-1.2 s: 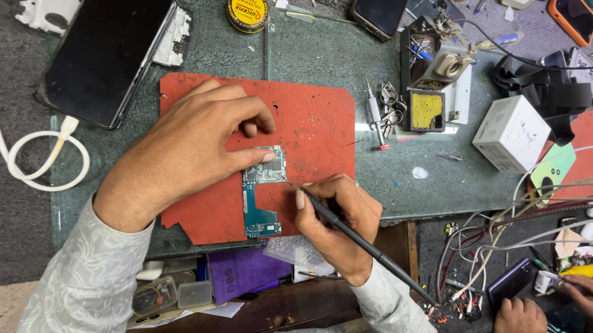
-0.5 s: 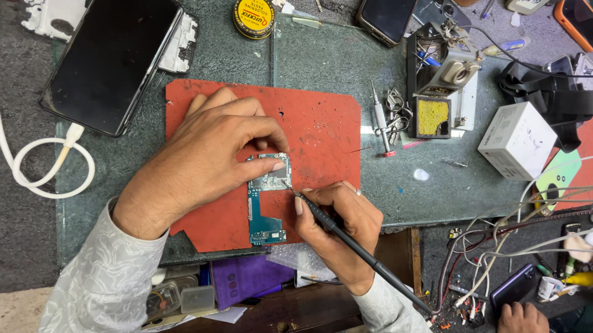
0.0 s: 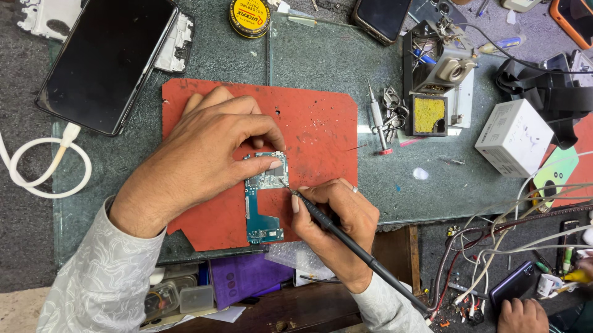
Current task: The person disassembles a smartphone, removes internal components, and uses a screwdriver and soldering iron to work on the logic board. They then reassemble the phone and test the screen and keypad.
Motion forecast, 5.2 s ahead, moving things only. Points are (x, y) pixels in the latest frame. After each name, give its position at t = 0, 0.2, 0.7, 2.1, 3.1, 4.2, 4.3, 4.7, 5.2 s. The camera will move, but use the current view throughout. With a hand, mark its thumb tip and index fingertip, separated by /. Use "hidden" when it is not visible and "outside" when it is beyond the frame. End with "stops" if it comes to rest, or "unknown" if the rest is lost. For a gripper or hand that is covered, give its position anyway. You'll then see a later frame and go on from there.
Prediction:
black soldering iron: (354, 246) (354, 246) (351, 248) (348, 251) (347, 251) (344, 251) (343, 251) (344, 252) (353, 259)

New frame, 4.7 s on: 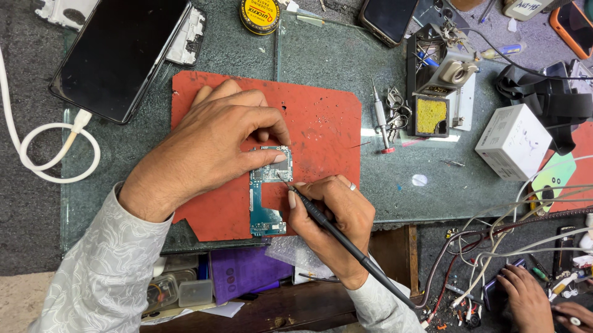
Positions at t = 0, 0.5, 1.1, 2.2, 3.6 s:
black soldering iron: (347, 243) (357, 250) (356, 250) (327, 258) (331, 257)
right hand: (292, 195)/(304, 195) (302, 192)/(312, 195) (302, 193)/(312, 194) (291, 193)/(308, 204) (293, 194)/(312, 208)

